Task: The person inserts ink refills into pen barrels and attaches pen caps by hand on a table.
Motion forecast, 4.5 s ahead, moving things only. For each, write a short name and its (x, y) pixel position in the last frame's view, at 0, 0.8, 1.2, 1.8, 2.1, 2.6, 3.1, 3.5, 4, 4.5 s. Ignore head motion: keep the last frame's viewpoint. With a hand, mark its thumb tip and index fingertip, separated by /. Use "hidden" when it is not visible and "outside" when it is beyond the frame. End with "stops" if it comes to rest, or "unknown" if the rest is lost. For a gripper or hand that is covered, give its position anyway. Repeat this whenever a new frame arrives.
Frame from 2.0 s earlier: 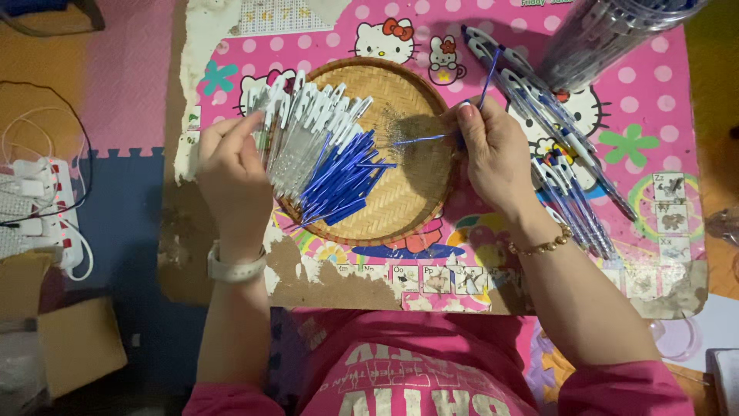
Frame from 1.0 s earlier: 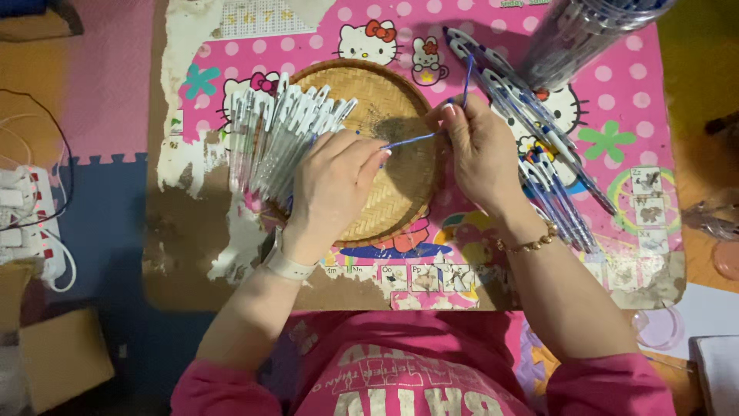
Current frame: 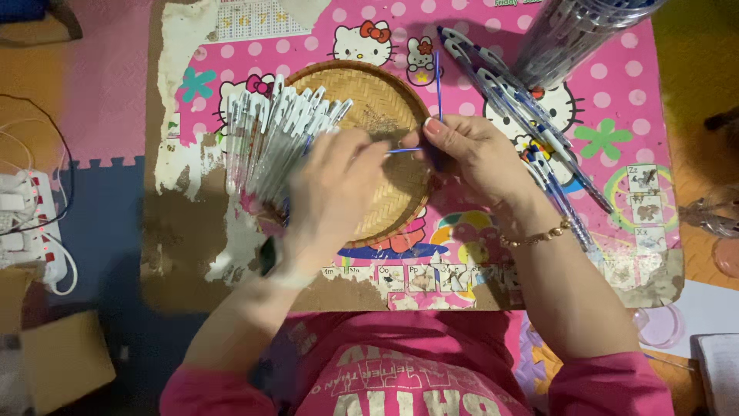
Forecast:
blue ink refill used as a tool: (439, 86) (471, 70) (572, 45) (627, 49) (620, 51) (446, 128) (472, 138) (470, 150) (468, 146) (474, 133)
blue ink refill: (403, 150) (287, 183) (300, 173) hidden hidden hidden hidden hidden hidden hidden
clear pen with white clip: hidden hidden hidden (521, 205) (509, 207) (403, 146) (387, 148) (401, 163) (401, 163) (401, 156)
left hand: (381, 158)/(385, 153) (298, 172)/(295, 170) (298, 180)/(293, 167) (493, 204)/(489, 215) (478, 216)/(485, 209) (402, 152)/(386, 120) (389, 147)/(388, 123) (409, 163)/(404, 137) (408, 166)/(397, 123) (406, 168)/(389, 121)
right hand: (425, 124)/(416, 149) (442, 118)/(441, 149) (520, 59)/(494, 56) (568, 53)/(520, 53) (564, 52)/(518, 54) (416, 131)/(397, 119) (413, 139)/(410, 124) (409, 145)/(423, 136) (418, 144)/(427, 136) (429, 130)/(439, 124)

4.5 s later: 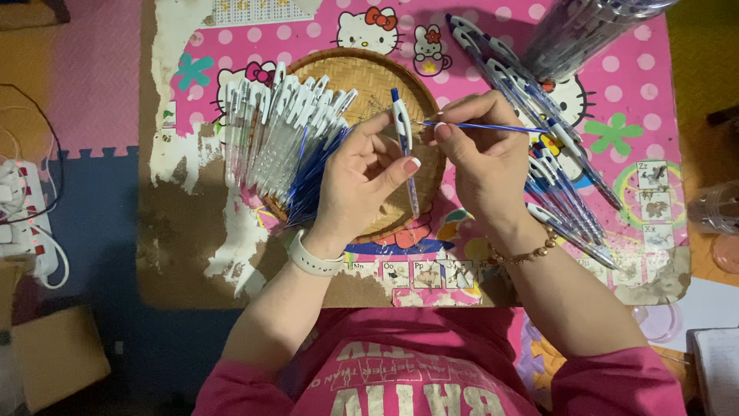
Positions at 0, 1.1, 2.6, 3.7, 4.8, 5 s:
blue ink refill used as a tool: (485, 127) (475, 133) (468, 151) (448, 186) (472, 106) (466, 105)
clear pen with white clip: (406, 150) (406, 152) (395, 146) (397, 150) (404, 164) (393, 167)
left hand: (412, 162)/(394, 114) (415, 162)/(400, 114) (412, 154)/(404, 134) (403, 158)/(399, 118) (403, 169)/(408, 142) (390, 175)/(402, 150)
right hand: (438, 124)/(448, 118) (421, 137)/(439, 134) (417, 139)/(432, 138) (396, 160)/(397, 164) (438, 107)/(428, 115) (442, 103)/(429, 111)

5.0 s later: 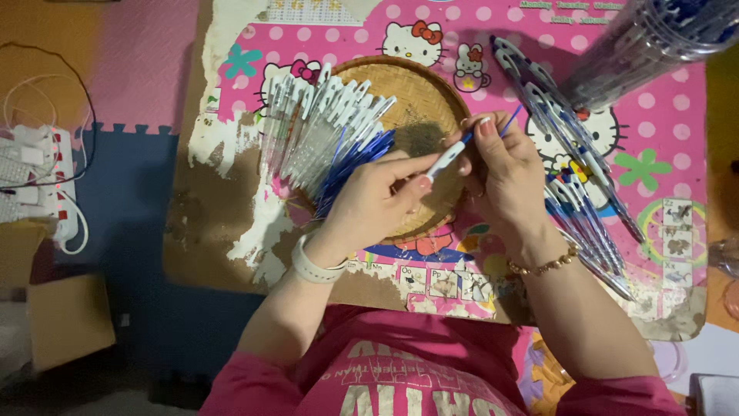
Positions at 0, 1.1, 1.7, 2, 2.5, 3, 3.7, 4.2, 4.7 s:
blue ink refill used as a tool: (507, 124) (487, 131) (512, 118) (513, 119) (512, 119) (508, 120) (526, 112) (509, 125) (491, 157)
clear pen with white clip: (430, 174) (425, 156) (332, 144) (315, 135) (283, 113) (287, 119) (287, 119) (287, 119) hidden
blue ink refill: hidden (457, 157) (448, 143) (448, 144) (447, 143) (441, 147) (460, 139) (455, 141) (423, 155)
left hand: (426, 181)/(441, 159) (426, 137)/(420, 155) (326, 143)/(336, 134) (324, 155)/(335, 131) (273, 115)/(278, 94) (331, 124)/(337, 109) (425, 144)/(428, 135) (447, 141)/(455, 131) (447, 176)/(450, 139)
right hand: (484, 119)/(468, 125) (458, 135)/(462, 140) (480, 122)/(486, 125) (483, 121)/(488, 125) (482, 122)/(486, 126) (477, 128)/(484, 127) (503, 112)/(507, 111) (479, 121)/(483, 117) (437, 154)/(441, 144)

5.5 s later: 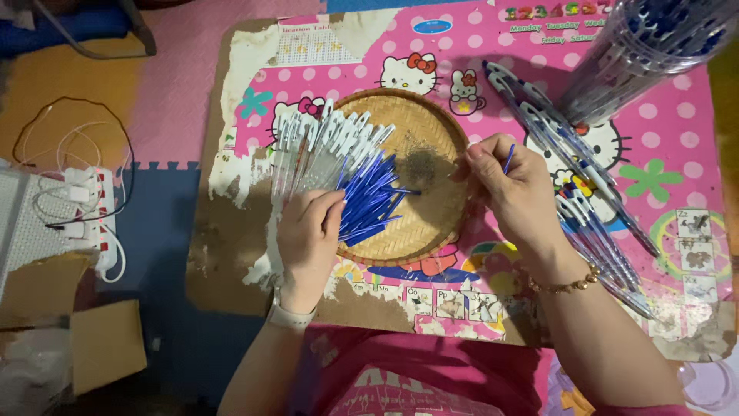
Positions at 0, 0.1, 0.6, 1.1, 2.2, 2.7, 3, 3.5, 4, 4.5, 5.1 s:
blue ink refill used as a tool: (508, 159) (519, 153) (573, 134) hidden (512, 178) (504, 192) (496, 185) (499, 207) (508, 188) (489, 218) (488, 220)
clear pen with white clip: hidden hidden hidden (548, 127) (434, 171) (438, 170) (437, 174) (438, 179) stops
left hand: (343, 198)/(342, 194) (342, 197)/(339, 193) (334, 188)/(335, 180) (471, 187)/(480, 178) (448, 187)/(455, 141) (445, 194)/(461, 151) (448, 191)/(459, 154) (453, 188)/(460, 151) (449, 191)/(452, 155) (449, 193)/(449, 158) (455, 188)/(458, 165)
right hand: (470, 146)/(466, 167) (484, 139)/(480, 160) (534, 122)/(532, 127) (536, 148)/(549, 146) (466, 170)/(472, 156) (447, 179)/(458, 170) (453, 179)/(463, 170) (454, 184)/(458, 183) (459, 176)/(470, 171) (453, 185)/(452, 186) (450, 188)/(450, 189)

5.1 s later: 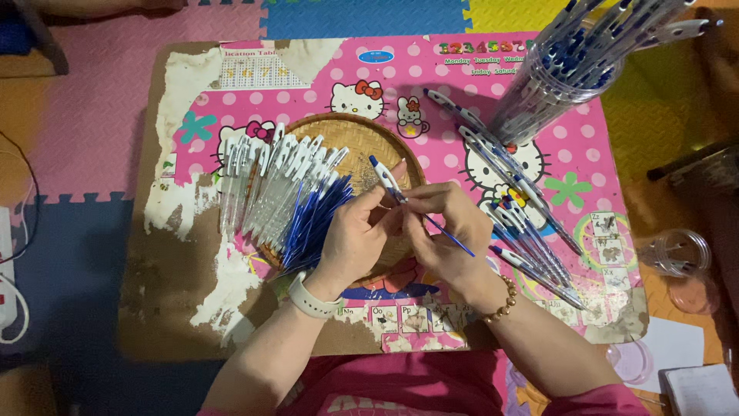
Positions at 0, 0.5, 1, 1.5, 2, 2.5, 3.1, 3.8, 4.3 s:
blue ink refill used as a tool: (446, 233) (495, 185) (456, 164) (488, 154) (474, 153) (487, 147) stops
clear pen with white clip: (400, 196) (396, 198) (400, 210) (393, 209) (389, 210) (367, 208) (371, 197) (378, 176) (375, 202)
blue ink refill: hidden hidden hidden hidden (430, 176) (402, 185) (395, 193) (396, 188) (395, 181)
left hand: (412, 205)/(412, 183) (407, 203)/(397, 213) (412, 217)/(405, 188) (400, 210)/(407, 207) (400, 210)/(400, 197) (367, 215)/(370, 199) (374, 209)/(366, 198) (369, 178)/(364, 180) (372, 210)/(366, 210)
right hand: (408, 206)/(408, 207) (467, 164)/(427, 172) (427, 169)/(431, 179) (466, 142)/(460, 159) (440, 159)/(434, 155) (453, 143)/(444, 145) (454, 143)/(442, 144) (459, 141)/(445, 144) (452, 145)/(438, 148)

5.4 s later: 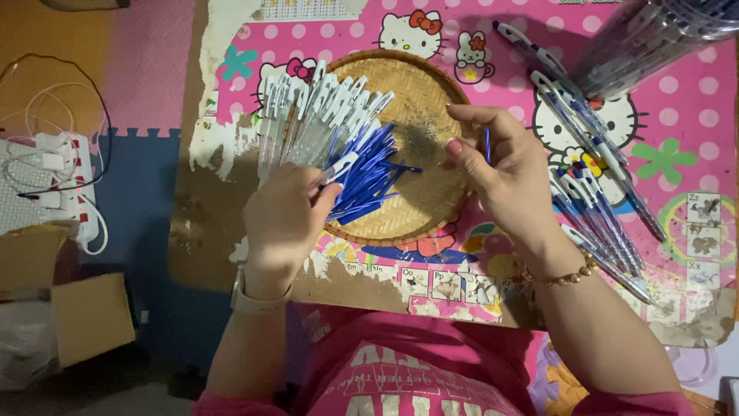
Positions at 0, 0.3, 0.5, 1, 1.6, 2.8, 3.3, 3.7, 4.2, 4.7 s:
blue ink refill used as a tool: (487, 146) (491, 141) (505, 136) (589, 92) hidden (573, 121) (536, 143) (528, 147) (527, 146) (516, 157)
clear pen with white clip: (321, 183) (278, 161) (254, 125) (263, 125) (263, 125) (263, 125) hidden hidden hidden hidden
clear pen with white clip and blue button: hidden hidden hidden (557, 102) (557, 95) (444, 144) (450, 142) (454, 144) stops
left hand: (339, 187)/(322, 191) (312, 170)/(302, 175) (245, 123)/(249, 112) (274, 119)/(275, 104) (474, 151)/(486, 135) (446, 143)/(452, 131) (451, 147)/(460, 113) (453, 150)/(462, 113) (454, 155)/(459, 118) (453, 154)/(457, 126)
right hand: (447, 145)/(453, 109) (451, 139)/(456, 107) (463, 130)/(467, 102) (576, 90)/(575, 90) (548, 115)/(569, 105) (518, 108)/(477, 105) (475, 131)/(485, 116) (464, 141)/(483, 134) (470, 138)/(484, 133) (469, 142)/(471, 141)

